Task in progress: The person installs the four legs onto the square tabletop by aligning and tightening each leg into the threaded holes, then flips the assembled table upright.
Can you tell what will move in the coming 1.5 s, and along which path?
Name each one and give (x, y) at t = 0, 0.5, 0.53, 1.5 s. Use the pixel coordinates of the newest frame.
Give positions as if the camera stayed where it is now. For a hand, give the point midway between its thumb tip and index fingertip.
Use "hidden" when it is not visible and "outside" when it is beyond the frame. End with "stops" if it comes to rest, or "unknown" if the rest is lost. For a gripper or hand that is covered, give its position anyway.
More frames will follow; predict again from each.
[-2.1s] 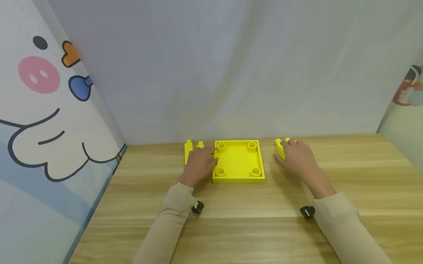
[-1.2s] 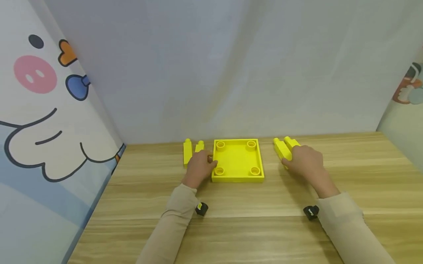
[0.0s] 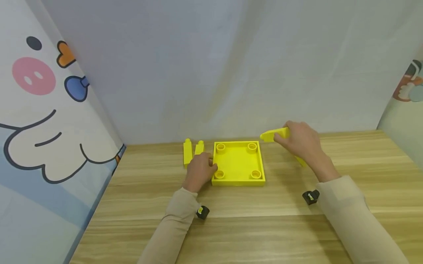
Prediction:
yellow table leg: (275, 135) (271, 129) (270, 129) (244, 128)
right hand: (274, 134) (269, 130) (269, 130) (244, 128)

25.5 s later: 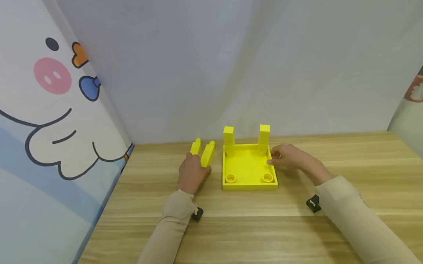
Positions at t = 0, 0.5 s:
left hand: (203, 166) (199, 153)

